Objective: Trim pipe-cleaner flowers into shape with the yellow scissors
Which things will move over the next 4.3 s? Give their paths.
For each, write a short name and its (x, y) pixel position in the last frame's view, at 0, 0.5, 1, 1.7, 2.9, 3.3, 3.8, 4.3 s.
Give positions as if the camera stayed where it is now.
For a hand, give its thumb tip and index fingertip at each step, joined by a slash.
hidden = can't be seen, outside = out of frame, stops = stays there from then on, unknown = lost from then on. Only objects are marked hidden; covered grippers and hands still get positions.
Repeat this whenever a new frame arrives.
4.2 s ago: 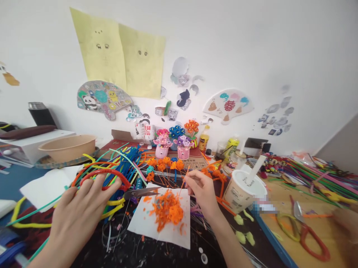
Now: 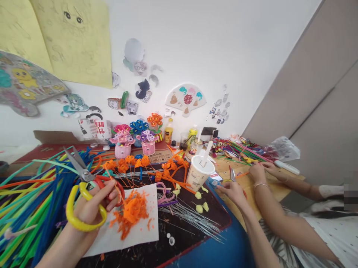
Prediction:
scissors with yellow and red handles: (87, 176) (92, 178) (96, 177) (96, 178) (82, 182) (59, 183) (63, 190) (90, 191)
orange pipe-cleaner flower: (133, 210) (132, 213) (134, 217) (135, 218) (133, 223) (130, 196) (145, 174) (168, 157)
left hand: (122, 181)/(110, 197) (124, 182)/(112, 199) (126, 184)/(114, 197) (127, 185)/(115, 198) (119, 186)/(115, 201) (104, 183)/(100, 195) (106, 184)/(109, 197) unknown

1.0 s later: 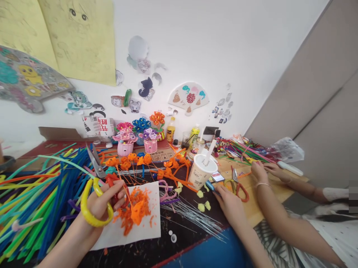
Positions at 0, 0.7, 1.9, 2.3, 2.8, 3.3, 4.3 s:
scissors with yellow and red handles: (100, 173) (101, 174) (87, 177) (64, 177) (69, 184) (94, 186) (129, 189)
orange pipe-cleaner flower: (138, 213) (139, 214) (137, 219) (133, 192) (148, 171) (171, 155) (181, 151)
left hand: (130, 180)/(117, 193) (130, 181)/(118, 194) (123, 182)/(119, 197) (108, 178)/(104, 190) (110, 180)/(112, 193) unknown
right hand: (214, 193)/(215, 196) (215, 192)/(215, 192) (136, 200)/(132, 199) (123, 196)/(120, 197) (139, 184)/(142, 168) (163, 162)/(162, 165) (175, 157)/(175, 162)

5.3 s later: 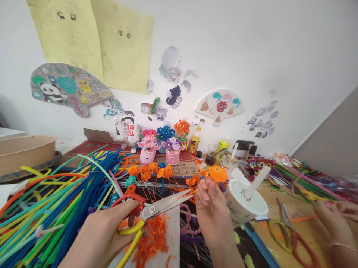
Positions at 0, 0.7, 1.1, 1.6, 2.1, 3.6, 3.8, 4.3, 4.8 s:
scissors with yellow and red handles: (149, 211) (150, 210) (150, 211) (150, 212) (150, 211) (150, 213) (151, 213) (143, 203) (144, 205)
left hand: (132, 226)/(139, 219) (137, 226)/(137, 221) (137, 229)/(137, 224) (138, 226)/(140, 225) (140, 226)/(139, 226) (138, 222)/(138, 227) (139, 221)/(138, 230) (138, 221)/(139, 204) (140, 222)/(136, 211)

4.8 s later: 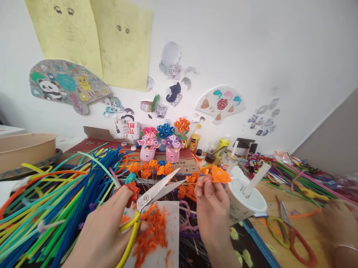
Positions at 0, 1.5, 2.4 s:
scissors with yellow and red handles: (143, 202) (150, 208) (128, 193)
orange pipe-cleaner flower: (220, 176) (216, 179) (174, 182)
left hand: (140, 219)/(135, 207) (146, 223)/(134, 226) (140, 200)/(136, 202)
right hand: (207, 180)/(207, 184) (204, 185)/(201, 187) (165, 191)/(166, 193)

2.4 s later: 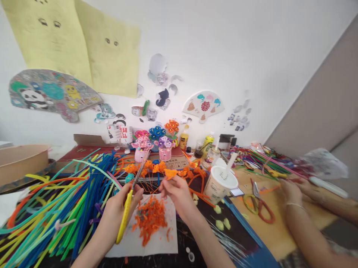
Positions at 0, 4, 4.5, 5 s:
scissors with yellow and red handles: (133, 188) hidden (144, 189) (143, 190)
orange pipe-cleaner flower: (170, 174) hidden (150, 182) (151, 182)
right hand: (164, 181)/(165, 183) (229, 201)/(230, 195) (236, 201)/(240, 204) (240, 206)/(243, 209)

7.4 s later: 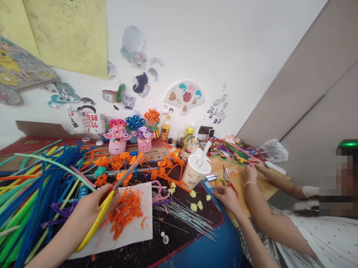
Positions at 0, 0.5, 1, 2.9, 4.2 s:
orange pipe-cleaner flower: (124, 177) (124, 178) hidden (145, 170) (156, 161)
right hand: (212, 191)/(212, 191) (212, 192)/(211, 192) (212, 193)/(210, 193) (139, 177)/(140, 168) (152, 165)/(153, 159)

